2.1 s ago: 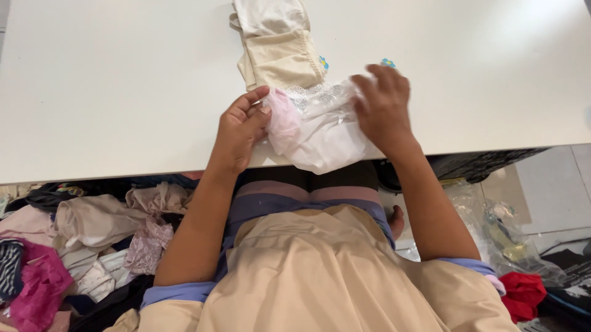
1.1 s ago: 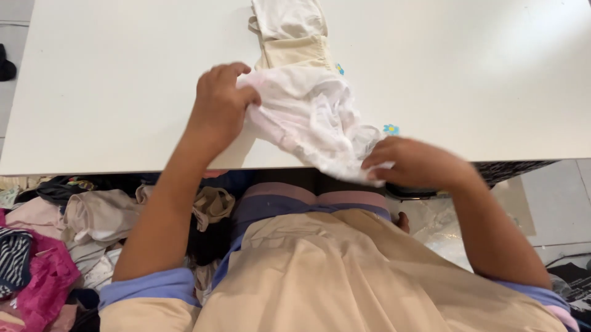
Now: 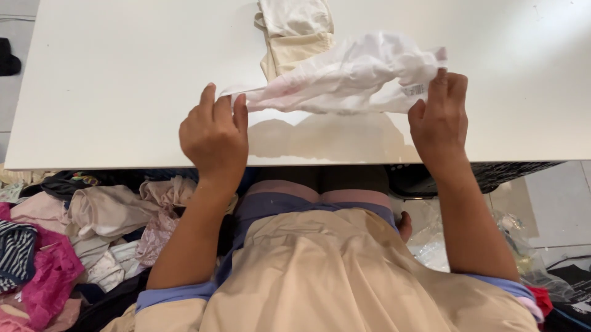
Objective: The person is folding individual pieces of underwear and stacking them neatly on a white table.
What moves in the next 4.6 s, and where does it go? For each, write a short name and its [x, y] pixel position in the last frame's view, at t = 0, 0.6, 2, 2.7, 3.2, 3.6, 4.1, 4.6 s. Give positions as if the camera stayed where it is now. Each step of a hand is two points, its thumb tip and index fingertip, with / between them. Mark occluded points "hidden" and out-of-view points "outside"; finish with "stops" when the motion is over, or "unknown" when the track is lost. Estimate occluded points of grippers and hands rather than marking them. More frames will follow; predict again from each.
white and pink lace underwear: [342, 78] [326, 102] [365, 126] [395, 105] [401, 103] [398, 111] [363, 108] [346, 124]
left hand: [240, 96]/[226, 102] [247, 124]/[247, 101] [286, 116]/[278, 103] [292, 91]/[295, 104] [325, 98]/[323, 83] [300, 106]/[317, 87] [303, 105]/[309, 87] [291, 102]/[306, 87]
right hand: [428, 100]/[441, 67] [434, 100]/[420, 78] [469, 127]/[433, 102] [511, 88]/[485, 95] [498, 92]/[494, 86] [499, 98]/[501, 88] [375, 149]/[367, 132] [355, 121]/[362, 112]

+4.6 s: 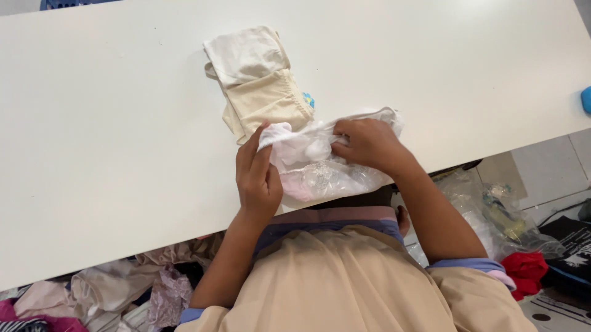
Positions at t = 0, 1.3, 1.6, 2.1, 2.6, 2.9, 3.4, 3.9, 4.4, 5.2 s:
white and pink lace underwear: [323, 159] [371, 168] [362, 132] [359, 124] [341, 127] [341, 131] [350, 134] [337, 121] [342, 119] [343, 118]
folded cream underwear stack: [266, 102] [266, 102] [266, 102] [269, 118] [227, 135] [213, 136] stops
folded white underwear stack: [246, 54] [246, 54] [246, 54] [235, 46] [206, 62] [207, 68] stops
left hand: [262, 160]/[274, 143] [266, 147]/[262, 131] [298, 69]/[294, 60] [282, 83]/[274, 59] [239, 110]/[236, 86] [300, 145]/[303, 124] [336, 204]/[332, 168] [311, 129]/[311, 107] [306, 130]/[316, 126] [318, 145]/[313, 115]
right hand: [332, 148]/[337, 135] [498, 132]/[518, 131] [437, 105]/[438, 98] [369, 143]/[361, 126] [322, 165]/[313, 134] [342, 211]/[347, 184] [367, 191]/[361, 185] [350, 107]/[353, 99] [417, 111]/[418, 102] [475, 165]/[478, 159]

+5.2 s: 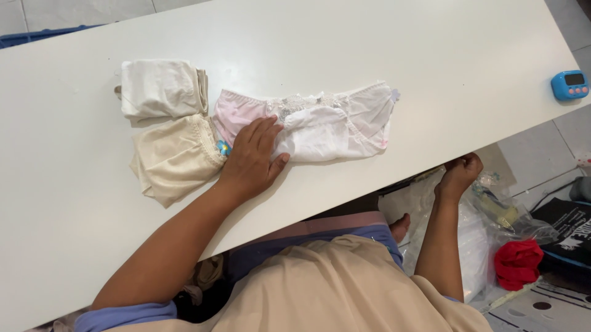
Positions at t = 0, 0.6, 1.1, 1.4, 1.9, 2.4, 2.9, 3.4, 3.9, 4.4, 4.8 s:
white and pink lace underwear: [312, 126] [314, 141] [317, 142] [316, 138] [292, 125] [285, 123] [290, 131] [298, 144] [309, 147] [316, 142] [318, 137]
left hand: [289, 156]/[281, 126] [291, 171]/[286, 139] [284, 167]/[293, 140] [316, 175]/[328, 148] [324, 163]/[327, 138] [314, 147]/[314, 127] [246, 107]/[232, 102] [299, 117]/[297, 115] [307, 134]/[321, 110] [295, 134]/[291, 117] [295, 126]/[295, 114]
right hand: [456, 158]/[458, 152] [472, 187]/[471, 180] [394, 114]/[406, 114] [390, 110]/[401, 111] [329, 109]/[342, 104] [317, 112]/[319, 106] [306, 121]/[314, 106] [298, 132]/[300, 124] [316, 123]/[322, 91] [330, 111]/[334, 89] [336, 109]/[329, 114]

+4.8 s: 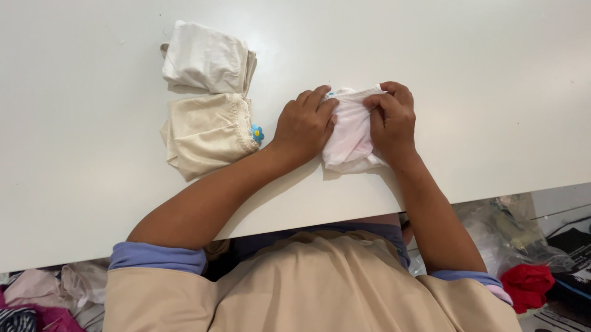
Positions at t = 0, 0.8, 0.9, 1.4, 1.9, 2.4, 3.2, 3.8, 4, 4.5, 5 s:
left hand: [334, 114]/[335, 101] [352, 165]/[355, 124] [352, 164]/[356, 122] [327, 120]/[336, 102] [347, 134]/[347, 108] [347, 136]/[347, 106] [352, 150]/[356, 111] [351, 154]/[363, 117] [351, 154]/[363, 117] [350, 150]/[360, 115] [350, 147]/[359, 112]
right hand: [378, 103]/[370, 106] [390, 100]/[377, 102] [388, 99]/[379, 95] [382, 100]/[381, 93] [393, 101]/[382, 97] [363, 149]/[378, 124] [388, 108]/[397, 98] [403, 115]/[393, 109] [402, 118]/[391, 114] [404, 116]/[401, 107] [386, 124]/[381, 119]

